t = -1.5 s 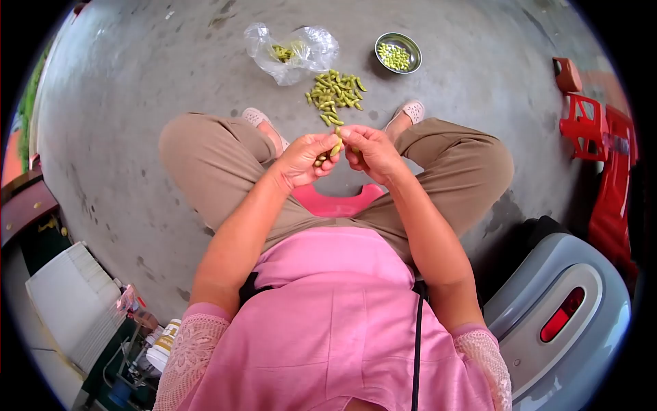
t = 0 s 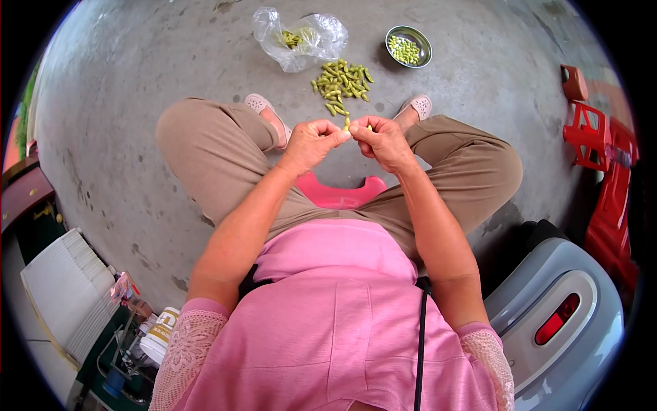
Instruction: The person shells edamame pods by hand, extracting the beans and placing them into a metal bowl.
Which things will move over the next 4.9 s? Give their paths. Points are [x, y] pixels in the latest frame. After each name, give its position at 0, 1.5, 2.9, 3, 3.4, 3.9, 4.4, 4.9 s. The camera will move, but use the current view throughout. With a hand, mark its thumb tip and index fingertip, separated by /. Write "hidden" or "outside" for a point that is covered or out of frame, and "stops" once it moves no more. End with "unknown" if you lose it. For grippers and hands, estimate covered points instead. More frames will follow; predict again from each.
green edamame pod: [347, 124] [344, 136] [349, 130] [349, 129] [350, 123] [309, 41] hidden hidden
green edamame pod: hidden hidden hidden hidden hidden hidden [371, 131] [359, 139]
handful of shelled edamame beans: hidden [332, 148] [335, 150] [336, 150] [332, 146] [322, 135] [328, 139] [333, 151]
left hand: [347, 135]/[340, 141] [344, 122]/[345, 144] [343, 138]/[352, 139] [343, 136]/[352, 137] [342, 127]/[350, 133] [328, 123]/[338, 118] [334, 124]/[342, 120] [347, 134]/[351, 140]
right hand: [352, 126]/[353, 131] [354, 123]/[353, 133] [359, 117]/[357, 125] [361, 117]/[358, 125] [362, 114]/[359, 120] [321, 32]/[323, 36] [369, 108]/[363, 102] [363, 117]/[351, 111]

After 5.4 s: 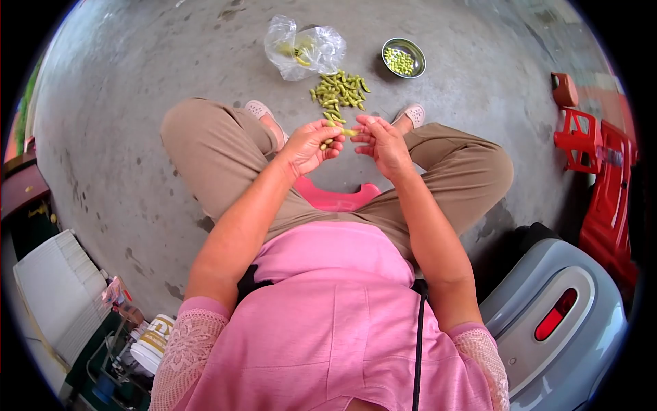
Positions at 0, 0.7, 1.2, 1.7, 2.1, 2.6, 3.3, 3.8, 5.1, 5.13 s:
green edamame pod: [347, 132] [352, 131] [347, 125] [347, 127] [350, 129] [350, 130] [346, 133] [347, 131] [299, 59] [305, 54]
handful of shelled edamame beans: [326, 144] [326, 150] [326, 146] [328, 150] [329, 153] [331, 151] [334, 148] [333, 148] [313, 112] [311, 111]
right hand: [370, 119]/[358, 119] [353, 133]/[349, 133] [352, 131]/[348, 134] [349, 134]/[347, 138] [354, 133]/[356, 138] [355, 132]/[357, 138] [353, 124]/[354, 136] [351, 127]/[351, 134] [303, 56]/[302, 61] [308, 51]/[306, 57]

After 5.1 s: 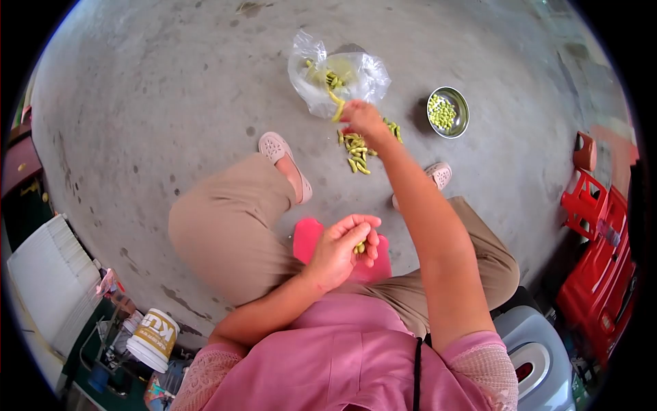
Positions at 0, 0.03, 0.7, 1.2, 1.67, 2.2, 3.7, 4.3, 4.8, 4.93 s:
green edamame pod: hidden hidden hidden hidden [392, 152] [393, 245] [389, 250] [388, 246] [386, 228] [370, 213]
handful of shelled edamame beans: [359, 248] [358, 246] [361, 228] [383, 233] [374, 236] [364, 240] hidden hidden [358, 241] [351, 238]
left hand: [366, 226]/[378, 225] [365, 224]/[377, 223] [356, 213]/[371, 209] [374, 214]/[395, 227] [375, 214]/[391, 214] [384, 241]/[386, 233] [384, 256]/[383, 259] [387, 253]/[381, 259] [366, 230]/[371, 230] [356, 221]/[364, 221]
right hand: [344, 108]/[341, 112] [350, 100]/[346, 105] [405, 109]/[398, 111] [388, 153]/[389, 154] [391, 147]/[394, 148] [402, 247]/[403, 254] [395, 250]/[395, 256] [392, 245]/[394, 254] [392, 225]/[388, 231] [377, 207]/[375, 212]

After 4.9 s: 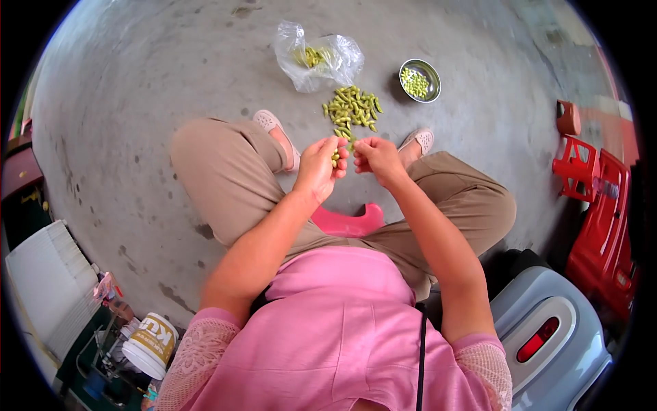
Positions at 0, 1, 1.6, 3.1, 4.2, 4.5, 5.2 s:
handful of shelled edamame beans: [335, 158] [360, 157] [362, 148] [387, 139] hidden hidden hidden
left hand: [337, 139]/[345, 142] [337, 139]/[364, 129] [308, 117]/[342, 108] [359, 141]/[367, 145] [366, 141]/[372, 144] [364, 132]/[371, 134] [363, 133]/[370, 134]
right hand: [358, 139]/[357, 146] [369, 139]/[359, 134] [374, 135]/[358, 129] [392, 124]/[388, 124] [394, 100]/[390, 103] [349, 96]/[346, 87] [363, 119]/[361, 117]

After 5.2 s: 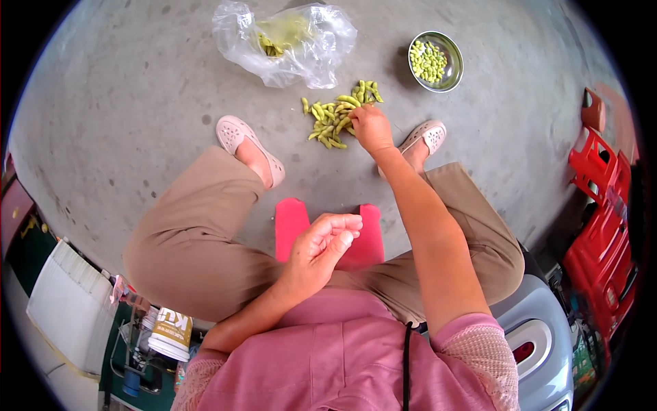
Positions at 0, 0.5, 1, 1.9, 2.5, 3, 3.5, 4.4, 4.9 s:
green edamame pod: [351, 116] [376, 162] [362, 263] [356, 246] [354, 249] [356, 244] [357, 250] stops
left hand: [347, 233]/[358, 222] [340, 232]/[346, 211] [353, 277]/[356, 265] [347, 259]/[350, 251] [345, 252]/[349, 248] [346, 251]/[347, 242] [356, 261]/[353, 256] [349, 258]/[359, 252] [349, 255]/[355, 252]
right hand: [356, 121]/[353, 117] [395, 158]/[392, 149] [381, 261]/[378, 250] [358, 249]/[356, 254] [360, 252]/[362, 257] [379, 246]/[369, 239] [364, 245]/[361, 246] [370, 243]/[368, 244] [375, 245]/[372, 244]

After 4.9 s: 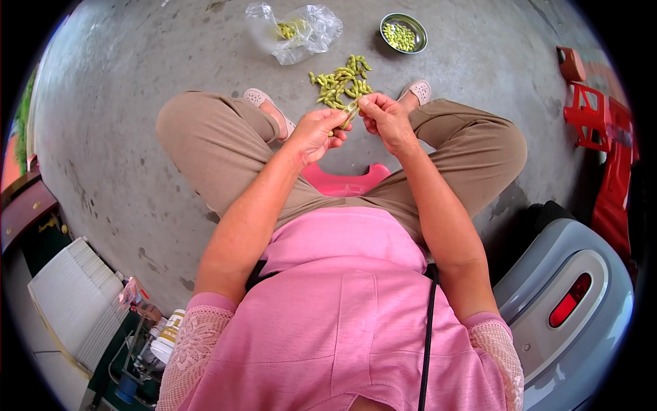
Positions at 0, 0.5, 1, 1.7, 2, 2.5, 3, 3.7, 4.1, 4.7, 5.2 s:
green edamame pod: [351, 112] [368, 96] [359, 103] [278, 81] [307, 27] hidden hidden hidden hidden hidden hidden
green edamame pod: hidden hidden hidden hidden hidden hidden hidden [349, 79] [340, 87] [346, 100] [341, 111]
few shelled edamame beans: [332, 133] [330, 125] [322, 124] [304, 105] [302, 96] [303, 92] [321, 102] [327, 110] [331, 114] [329, 118] hidden
left hand: [344, 117]/[350, 118] [333, 106]/[348, 109] [323, 103]/[337, 108] [303, 85]/[312, 81] [301, 82]/[311, 77] [303, 82]/[312, 75] [321, 90]/[330, 84] [322, 84]/[331, 81] [335, 91]/[347, 97] [349, 115]/[343, 124] [339, 118]/[333, 115]
right hand: [362, 99]/[362, 106] [386, 89]/[381, 91] [375, 96]/[375, 99] [285, 72]/[289, 74] [316, 22]/[317, 23] [307, 14]/[306, 15] [375, 82]/[375, 85] [351, 78]/[352, 79] [349, 94]/[350, 83] [350, 107]/[349, 109] [346, 113]/[347, 116]

